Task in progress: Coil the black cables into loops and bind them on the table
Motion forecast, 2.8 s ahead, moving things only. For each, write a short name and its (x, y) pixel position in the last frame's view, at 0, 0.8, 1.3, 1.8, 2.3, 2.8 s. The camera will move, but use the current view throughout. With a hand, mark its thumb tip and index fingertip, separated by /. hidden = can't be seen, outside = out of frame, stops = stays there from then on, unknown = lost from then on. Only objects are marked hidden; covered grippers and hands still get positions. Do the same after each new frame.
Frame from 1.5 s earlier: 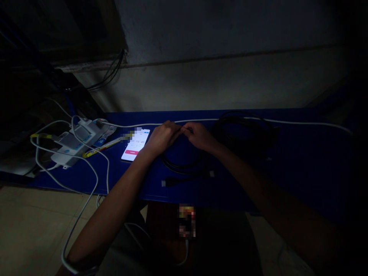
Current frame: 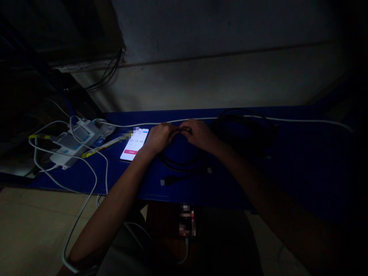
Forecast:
left hand: (178, 131)/(178, 132) (173, 112)/(181, 116) (180, 114)/(186, 121) (182, 115)/(184, 118) (183, 114)/(180, 117) (181, 112)/(177, 116)
right hand: (183, 131)/(178, 132) (176, 128)/(174, 121) (176, 129)/(172, 128) (178, 117)/(180, 119) (183, 112)/(187, 113) (180, 114)/(186, 115)

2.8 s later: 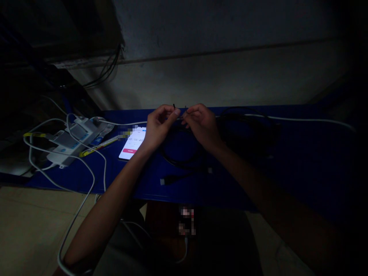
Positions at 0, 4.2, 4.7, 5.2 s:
right hand: (180, 112)/(186, 113) (173, 145)/(170, 145) (201, 179)/(189, 174) (208, 176)/(192, 171)

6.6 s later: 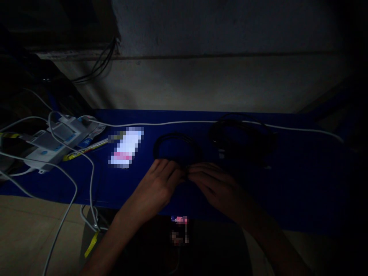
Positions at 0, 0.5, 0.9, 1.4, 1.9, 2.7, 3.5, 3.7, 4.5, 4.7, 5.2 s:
left hand: (183, 180)/(184, 176) (179, 181)/(184, 178) (178, 180)/(184, 177) (179, 181)/(183, 179) (180, 182)/(184, 181) (180, 182)/(182, 181) (180, 182)/(181, 182) (181, 182)/(181, 183) (181, 186)/(185, 185) stops
right hand: (196, 180)/(183, 178) (199, 179)/(185, 177) (199, 181)/(183, 177) (194, 182)/(183, 179) (196, 182)/(184, 181) (192, 182)/(182, 177) (191, 182)/(182, 178) (189, 185)/(181, 180) (194, 186)/(183, 184) stops

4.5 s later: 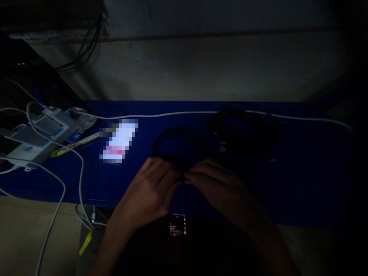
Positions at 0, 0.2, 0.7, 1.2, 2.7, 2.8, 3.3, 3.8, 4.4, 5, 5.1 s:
left hand: (179, 183)/(183, 181) (178, 182)/(182, 180) (178, 181)/(182, 180) (178, 179)/(178, 179) (174, 182)/(187, 173) (174, 182)/(186, 173) (177, 182)/(184, 175) (181, 184)/(183, 178) (183, 186)/(186, 181) (179, 187)/(190, 179) (180, 187)/(191, 179)
right hand: (192, 182)/(181, 180) (193, 181)/(181, 178) (191, 183)/(179, 181) (195, 182)/(180, 179) (189, 180)/(184, 174) (189, 180)/(185, 174) (188, 180)/(180, 174) (187, 181)/(183, 178) (192, 178)/(186, 181) stops

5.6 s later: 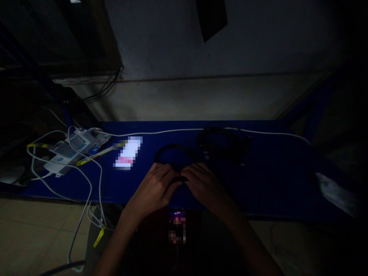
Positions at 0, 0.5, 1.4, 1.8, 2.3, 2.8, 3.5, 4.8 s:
right hand: (186, 177)/(180, 179) (189, 177)/(182, 178) (185, 182)/(178, 176) (184, 179)/(180, 174) (185, 179)/(181, 170) (183, 179)/(180, 180) (182, 180)/(179, 182) (184, 181)/(184, 178)

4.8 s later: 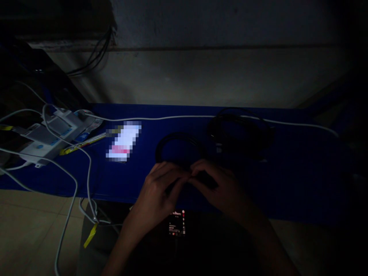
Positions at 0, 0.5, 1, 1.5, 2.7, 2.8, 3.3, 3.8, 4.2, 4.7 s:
left hand: (186, 180)/(193, 178) (180, 178)/(194, 180) (183, 178)/(192, 180) (183, 177)/(188, 176) (185, 180)/(189, 180) (185, 180)/(188, 180) (185, 178)/(189, 178) (185, 181)/(193, 178) (185, 179)/(184, 175) (186, 179)/(188, 179)
right hand: (191, 179)/(192, 176) (190, 178)/(187, 176) (192, 178)/(188, 178) (192, 180)/(189, 181) (193, 178)/(189, 181) (192, 179)/(187, 182) (190, 181)/(185, 184) (190, 179)/(190, 176) (191, 179)/(189, 182) (192, 180)/(189, 183)

